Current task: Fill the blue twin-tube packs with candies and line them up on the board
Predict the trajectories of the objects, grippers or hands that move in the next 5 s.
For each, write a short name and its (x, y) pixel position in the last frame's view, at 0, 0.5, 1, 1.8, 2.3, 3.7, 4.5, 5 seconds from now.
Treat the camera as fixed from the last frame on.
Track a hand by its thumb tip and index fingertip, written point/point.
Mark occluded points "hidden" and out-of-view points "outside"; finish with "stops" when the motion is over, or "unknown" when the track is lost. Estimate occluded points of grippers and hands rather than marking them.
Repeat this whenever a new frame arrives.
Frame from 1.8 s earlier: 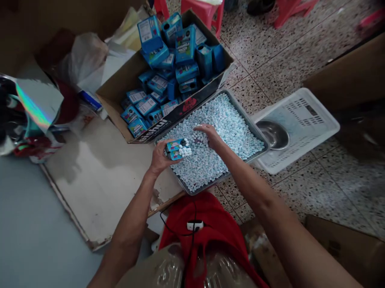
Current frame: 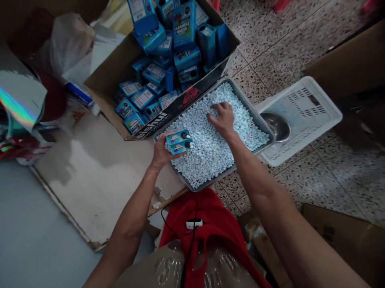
pair of blue candy packs: (178, 142) (184, 135) (189, 129) (186, 138) (178, 144) (112, 150) stops
blue candy pack: hidden hidden hidden hidden (126, 112) (126, 112) (128, 114) (172, 131)
blue candy pack: hidden hidden hidden hidden hidden hidden (183, 135) (210, 135)
handful of pale blue candies: (202, 125) (201, 123) (210, 116) (211, 127) (212, 131) hidden hidden hidden
left hand: (186, 152)/(173, 133) (188, 147)/(181, 129) (195, 140)/(182, 122) (192, 151)/(180, 130) (184, 153)/(174, 134) unknown
right hand: (208, 113)/(211, 107) (206, 110)/(193, 117) (222, 98)/(204, 111) (205, 145)/(206, 133) (212, 121)/(209, 126) (158, 112)/(148, 114) (185, 137)/(190, 126) (206, 139)/(219, 130)

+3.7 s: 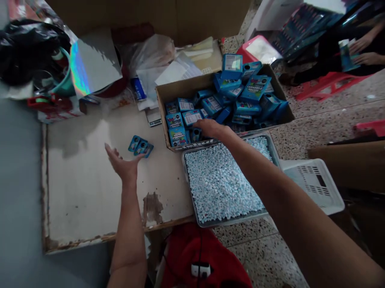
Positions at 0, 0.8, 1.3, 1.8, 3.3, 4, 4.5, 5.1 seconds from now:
blue candy pack: (174, 122) (184, 124) (212, 154) (236, 174) (188, 168) (208, 167) (213, 165) (227, 161)
blue candy pack: hidden (236, 167) (265, 179) (261, 184) (196, 179) (215, 177) (220, 175) (236, 173)
right hand: (204, 132)/(194, 130) (240, 170)/(243, 162) (262, 182)/(273, 178) (253, 185)/(265, 179) (220, 158)/(214, 151) (229, 159)/(226, 161) unknown

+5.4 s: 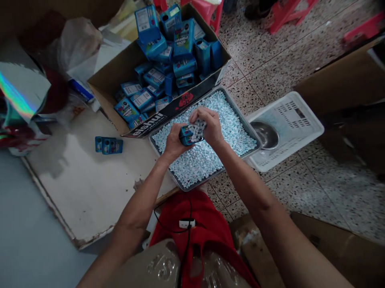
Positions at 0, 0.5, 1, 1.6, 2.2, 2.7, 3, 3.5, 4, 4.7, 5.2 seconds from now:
blue candy pack: (186, 131) (181, 132) (171, 133) (184, 131) (191, 127) (191, 128) (192, 129) (180, 126) (179, 129) (179, 129) (172, 136)
blue candy pack: (188, 140) (186, 139) (174, 143) (184, 141) (191, 137) (191, 140) (191, 141) (181, 139) (181, 140) (182, 140) (175, 147)
handful of pale blue candies: (198, 130) hidden hidden (204, 140) (209, 125) hidden hidden hidden (199, 130) hidden hidden
left hand: (193, 143)/(186, 126) (191, 144)/(180, 127) (183, 152)/(170, 132) (183, 146)/(180, 129) (196, 146)/(190, 126) unknown
right hand: (200, 105)/(193, 123) (192, 124)/(185, 132) (218, 150)/(224, 145) (216, 130)/(207, 132) (218, 113)/(208, 120) (209, 120)/(200, 125) (229, 122)/(224, 123) (213, 127)/(214, 127) (208, 115)/(197, 125) (216, 117)/(207, 121) (199, 136)/(197, 133)

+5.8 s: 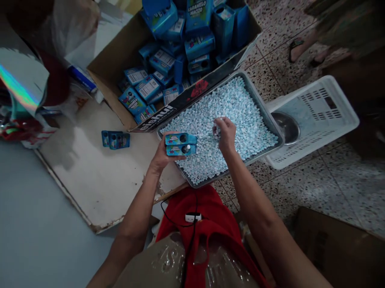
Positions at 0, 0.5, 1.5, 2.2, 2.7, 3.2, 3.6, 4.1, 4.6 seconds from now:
blue candy pack: (180, 139) (194, 136) (192, 126) (95, 167) (95, 160) stops
blue candy pack: (181, 150) (195, 147) (197, 136) (109, 163) (109, 157) stops
blue candy pack: hidden hidden hidden (120, 107) (120, 107) (130, 98) (127, 91) (151, 110) (182, 141)
blue candy pack: hidden hidden hidden (140, 92) (141, 96) (152, 85) (170, 95) (188, 133) (192, 151)
handful of pale blue candies: (217, 131) (224, 125) hidden hidden hidden hidden hidden hidden hidden
left hand: (188, 160)/(177, 135) (200, 156)/(191, 133) (203, 144)/(189, 124) (105, 158)/(93, 168) (108, 116)/(96, 106) (127, 106)/(125, 95) (135, 96)/(120, 80) (161, 107)/(148, 98) (173, 151)/(183, 133)
right hand: (216, 119)/(216, 123) (236, 106)/(226, 121) (231, 122)/(224, 126) (156, 93)/(145, 84) (154, 97)/(145, 86) (158, 94)/(147, 75) (178, 98)/(181, 95) (197, 128)/(198, 120) (185, 153)/(189, 157)

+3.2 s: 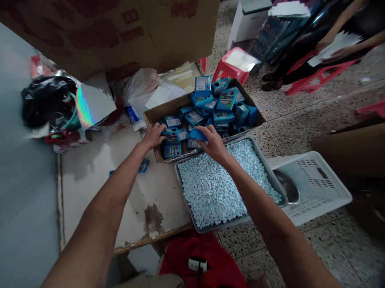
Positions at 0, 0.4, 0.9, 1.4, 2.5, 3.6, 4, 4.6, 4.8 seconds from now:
blue candy pack: (171, 135) (174, 133) (194, 152) (216, 182) (198, 184) (222, 178) (223, 172) stops
blue candy pack: (197, 136) (210, 146) (218, 176) (214, 190) (201, 194) (222, 186) (223, 181) stops
handful of pale blue candies: hidden hidden hidden hidden hidden (235, 179) (252, 174) (254, 170) (254, 170)
left hand: (164, 139)/(165, 132) (175, 136)/(170, 124) (200, 150)/(190, 141) (208, 187)/(210, 173) (204, 201)/(193, 184) (218, 191)/(218, 177) (225, 188)/(222, 168) (223, 182)/(221, 164) (222, 184)/(220, 166)
right hand: (197, 140)/(194, 128) (214, 148)/(213, 145) (224, 173)/(223, 166) (205, 190)/(208, 195) (208, 208)/(208, 183) (246, 168)/(234, 170) (269, 159)/(250, 163) (264, 161)/(245, 158) (261, 159)/(242, 155)

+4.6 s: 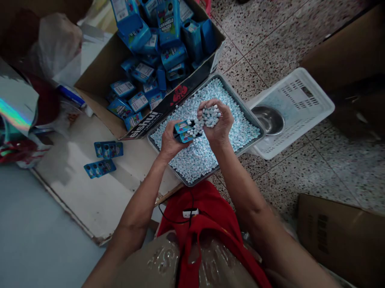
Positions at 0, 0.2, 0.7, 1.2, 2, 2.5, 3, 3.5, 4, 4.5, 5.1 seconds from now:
blue candy pack: (184, 127) (186, 128) (186, 125) (177, 142) (150, 156) (159, 149) (159, 147) (176, 133) (175, 135) (164, 139) (167, 135)
blue candy pack: (188, 137) (190, 138) (190, 135) (181, 151) (156, 164) (166, 157) (165, 155) (181, 141) (179, 143) (170, 146) (172, 144)
handful of pale blue candies: (210, 116) (209, 115) (195, 127) hidden hidden hidden (184, 135) (189, 125) (174, 135) (189, 131) (200, 128)
left hand: (191, 141)/(182, 122) (191, 142)/(183, 124) (192, 139)/(184, 122) (187, 155)/(176, 139) (164, 167)/(149, 153) (172, 161)/(157, 148) (172, 159)/(156, 145) (184, 146)/(172, 131) (183, 146)/(172, 131) (174, 151)/(160, 135) (181, 150)/(166, 133)
right hand: (215, 100)/(199, 105) (210, 98)/(195, 103) (203, 106)/(192, 119) (185, 117)/(187, 121) (168, 124)/(172, 125) (174, 139)/(174, 132) (173, 128)/(177, 130) (193, 109)/(190, 118) (182, 119)/(181, 134) (207, 119)/(212, 114) (199, 116)/(199, 120)

